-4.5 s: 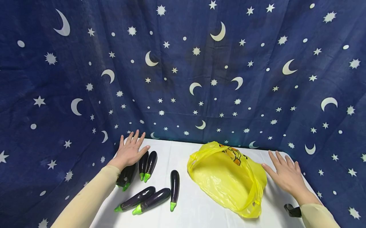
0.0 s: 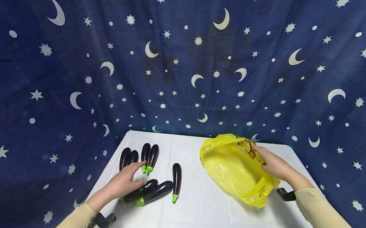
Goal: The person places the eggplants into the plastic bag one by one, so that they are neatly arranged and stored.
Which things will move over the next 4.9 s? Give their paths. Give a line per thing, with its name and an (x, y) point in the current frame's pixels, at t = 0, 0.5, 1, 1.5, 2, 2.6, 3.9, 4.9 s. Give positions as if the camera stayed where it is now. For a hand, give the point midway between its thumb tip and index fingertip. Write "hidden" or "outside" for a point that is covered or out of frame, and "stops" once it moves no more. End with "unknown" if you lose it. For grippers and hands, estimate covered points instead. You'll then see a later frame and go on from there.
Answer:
purple eggplant with green stem: (140, 191) (140, 191) (140, 191) (139, 191) (139, 191) (139, 191) (137, 188) (161, 178)
left hand: (146, 172) (139, 187) (142, 187) (142, 188) (143, 189) (143, 189) (141, 184) (164, 173)

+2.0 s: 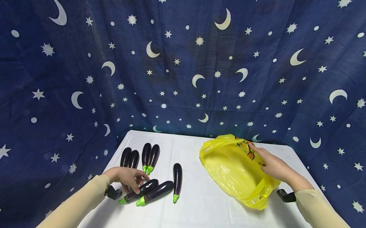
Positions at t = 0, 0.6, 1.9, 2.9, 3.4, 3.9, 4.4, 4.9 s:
yellow plastic bag: (239, 171) (239, 172) (239, 171) (234, 167) (230, 168) (232, 169) (231, 166) (228, 165)
purple eggplant with green stem: (140, 191) (140, 191) (137, 187) (162, 178) (179, 179) (190, 183) (198, 180) (214, 177)
left hand: (143, 189) (144, 189) (142, 184) (165, 173) (182, 174) (192, 179) (200, 175) (216, 170)

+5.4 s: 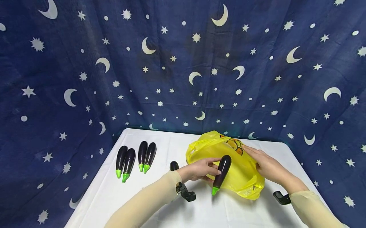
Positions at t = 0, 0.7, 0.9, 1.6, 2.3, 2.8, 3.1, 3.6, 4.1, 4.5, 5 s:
purple eggplant with green stem: (221, 174) (233, 170) (235, 169) (239, 173) (243, 175) stops
left hand: (224, 167) (235, 164) (237, 162) (242, 167) (243, 172) (241, 170) (239, 173) (226, 182) (190, 157) (169, 155) (150, 156)

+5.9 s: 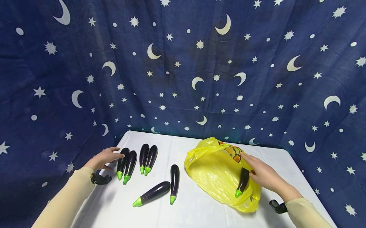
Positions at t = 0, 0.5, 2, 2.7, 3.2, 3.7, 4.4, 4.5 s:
purple eggplant with green stem: (122, 163) (123, 162) (123, 162) (122, 158) (133, 147) (146, 149) (162, 153) (164, 155)
left hand: (121, 154) (121, 156) (122, 157) (121, 152) (132, 142) (144, 141) (160, 147) (163, 148)

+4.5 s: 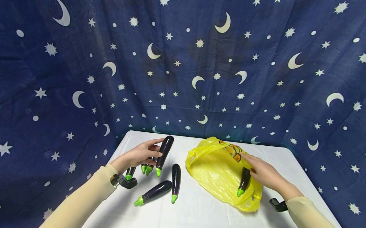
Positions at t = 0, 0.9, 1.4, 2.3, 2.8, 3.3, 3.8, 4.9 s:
purple eggplant with green stem: (164, 155) (183, 167) (194, 176) (216, 185) (224, 181) (229, 177) (232, 175) (238, 177)
left hand: (163, 147) (185, 160) (196, 169) (218, 179) (225, 175) (230, 171) (234, 169) (239, 170)

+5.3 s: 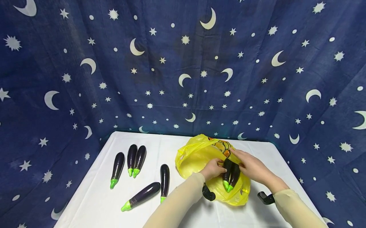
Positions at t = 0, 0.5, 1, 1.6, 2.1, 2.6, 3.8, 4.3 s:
left hand: (227, 168) (224, 167) (226, 171) (225, 179) (211, 174) (174, 160) (116, 153) (110, 156)

